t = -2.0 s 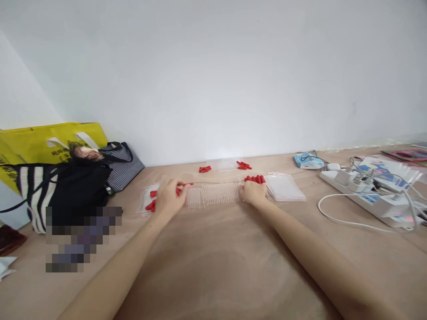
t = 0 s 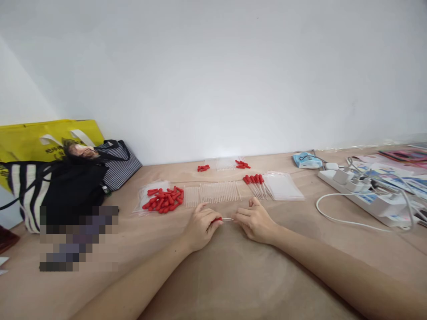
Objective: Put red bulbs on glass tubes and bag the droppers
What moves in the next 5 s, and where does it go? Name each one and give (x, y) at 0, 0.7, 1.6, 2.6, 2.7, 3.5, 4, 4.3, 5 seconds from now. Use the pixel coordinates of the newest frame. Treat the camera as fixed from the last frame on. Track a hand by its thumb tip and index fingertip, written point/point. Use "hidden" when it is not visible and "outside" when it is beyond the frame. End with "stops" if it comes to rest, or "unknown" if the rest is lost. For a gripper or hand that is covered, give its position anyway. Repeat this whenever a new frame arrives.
red rubber bulb: (219, 219) (219, 221) (226, 198) (247, 179) stops
clear glass tube: (229, 219) (228, 220) (237, 203) hidden hidden hidden (253, 190) stops
red rubber bulb: hidden hidden hidden hidden hidden hidden (204, 206) (220, 211) (217, 212)
clear glass tube: hidden hidden hidden (238, 190) (237, 189) (237, 187) (240, 196) (233, 209) (229, 214)
left hand: (221, 220)/(222, 224) (223, 223)/(224, 227) (219, 218)/(218, 203) (209, 203)/(209, 204) (189, 191)/(190, 191) unknown
right hand: (238, 218)/(235, 222) (233, 220)/(230, 224) (242, 204)/(240, 205) (242, 188)/(244, 191) (238, 190)/(241, 194) (240, 187)/(242, 193) (248, 204)/(240, 199) (244, 212)/(238, 212) (237, 219)/(231, 219)

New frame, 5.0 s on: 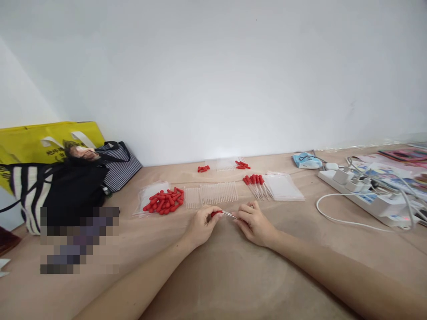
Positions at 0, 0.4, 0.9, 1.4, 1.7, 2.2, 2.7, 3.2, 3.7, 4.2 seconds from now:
red rubber bulb: (217, 212) (221, 219) (222, 221) (221, 222) (219, 222) (246, 176) (250, 178) stops
clear glass tube: (229, 214) (231, 219) (230, 220) (230, 221) (228, 220) (253, 186) hidden hidden hidden hidden
left hand: (221, 213)/(224, 215) (224, 220)/(225, 223) (226, 223)/(225, 226) (226, 223)/(225, 227) (223, 223)/(224, 223) (217, 219)/(219, 205) (218, 220)/(222, 216) (219, 220)/(223, 215) (196, 204)/(195, 202) (181, 201)/(183, 200)
right hand: (237, 220)/(232, 220) (244, 218)/(236, 222) (240, 220)/(235, 223) (235, 220)/(233, 224) (232, 222)/(229, 220) (252, 189)/(250, 186) (254, 185)/(255, 183) (238, 188)/(242, 191) stops

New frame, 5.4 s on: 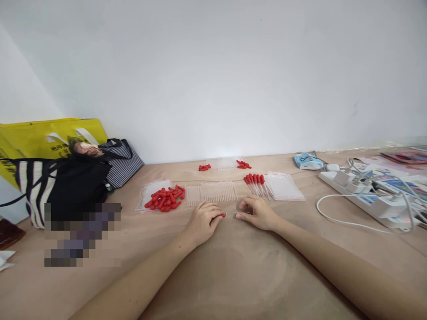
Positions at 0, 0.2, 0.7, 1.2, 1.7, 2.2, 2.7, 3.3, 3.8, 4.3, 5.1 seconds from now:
red rubber bulb: (222, 215) (222, 215) (219, 212) (217, 211) (221, 218) (221, 219) (218, 217) (235, 185) (243, 179) (234, 181) (240, 180)
clear glass tube: (233, 213) (232, 214) (230, 212) (228, 212) (230, 218) (230, 219) (229, 216) (244, 194) hidden hidden (245, 190)
left hand: (221, 216)/(225, 217) (221, 217)/(225, 216) (221, 214)/(225, 217) (221, 212)/(224, 214) (224, 220)/(225, 222) (225, 220)/(225, 224) (225, 220)/(225, 219) (217, 217)/(217, 202) (218, 217)/(220, 217) (219, 218)/(221, 217) (180, 200)/(180, 200)
right hand: (238, 217)/(242, 212) (237, 215)/(242, 215) (236, 212)/(239, 214) (232, 217)/(236, 220) (235, 217)/(236, 221) (233, 217)/(233, 223) (231, 214)/(231, 219) (248, 198)/(247, 200) (246, 186)/(248, 188) (235, 191)/(239, 193) (247, 194)/(248, 197)

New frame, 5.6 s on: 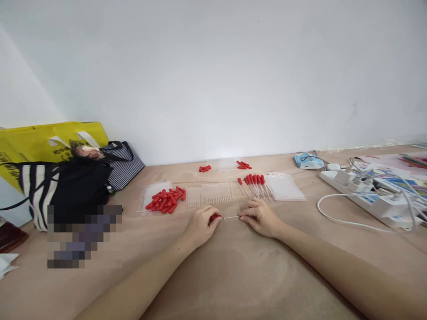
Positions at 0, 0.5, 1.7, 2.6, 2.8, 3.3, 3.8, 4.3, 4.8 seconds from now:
red rubber bulb: (215, 217) (218, 215) (221, 219) (220, 219) (220, 221) (232, 190) (244, 179) stops
clear glass tube: (232, 217) (230, 217) (230, 218) (231, 217) (231, 219) (241, 196) hidden hidden hidden
left hand: (219, 217)/(221, 218) (220, 216)/(224, 218) (223, 220)/(224, 223) (222, 222)/(224, 221) (222, 221)/(224, 223) (216, 217)/(217, 207) (216, 217)/(217, 214) (215, 217)/(218, 214) (200, 203)/(198, 203)
right hand: (242, 217)/(238, 219) (237, 218)/(239, 218) (237, 217)/(239, 223) (235, 216)/(234, 221) (235, 217)/(233, 221) (245, 200)/(244, 200) (246, 184)/(246, 185) (238, 188)/(241, 187) (244, 192)/(242, 191)

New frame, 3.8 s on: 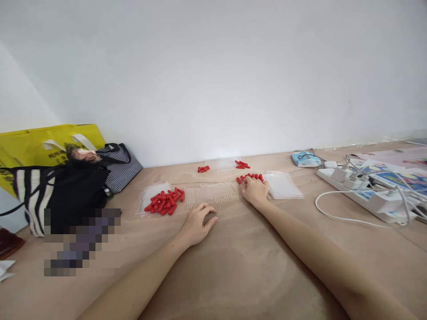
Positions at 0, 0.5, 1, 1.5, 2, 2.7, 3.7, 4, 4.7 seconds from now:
red rubber bulb: hidden hidden hidden (170, 192) (217, 218) (219, 219) (217, 214) (218, 220) (220, 221)
clear glass tube: hidden hidden (234, 193) (234, 194) (233, 212) (230, 214) (228, 213) (229, 220) (228, 220)
left hand: (215, 218)/(217, 215) (215, 218)/(217, 215) (199, 204)/(197, 205) (183, 197)/(179, 200) (213, 220)/(214, 220) (222, 219)/(224, 220) (220, 215)/(222, 218) (222, 222)/(223, 225) (224, 222)/(225, 226)
right hand: (245, 184)/(245, 185) (237, 188)/(240, 187) (242, 192)/(241, 191) (245, 193)/(242, 191) (247, 212)/(240, 204) (236, 215)/(239, 215) (235, 217)/(232, 219) (236, 221)/(233, 224) (233, 220)/(230, 223)

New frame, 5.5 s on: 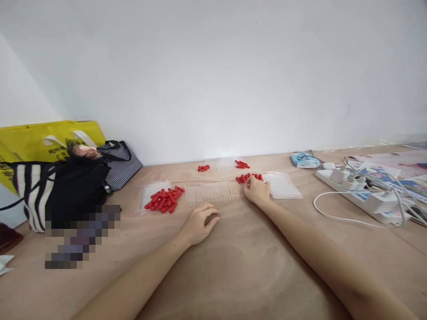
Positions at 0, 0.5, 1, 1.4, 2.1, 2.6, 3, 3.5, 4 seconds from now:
clear glass tube: hidden (231, 189) (230, 187) (231, 194) (233, 212) (232, 208) (229, 208) (228, 216) (230, 219)
left hand: (217, 218)/(221, 216) (217, 218)/(221, 215) (181, 195)/(175, 192) (177, 196)/(174, 194) (214, 217)/(216, 216) (217, 213)/(219, 213) (220, 212)/(224, 214) (222, 217)/(223, 221) (227, 220)/(225, 224)
right hand: (247, 184)/(248, 185) (234, 187)/(237, 190) (233, 190)/(236, 193) (239, 199)/(240, 200) (241, 215)/(243, 212) (239, 208)/(241, 211) (236, 211)/(238, 214) (235, 216)/(236, 220) (236, 218)/(237, 223)

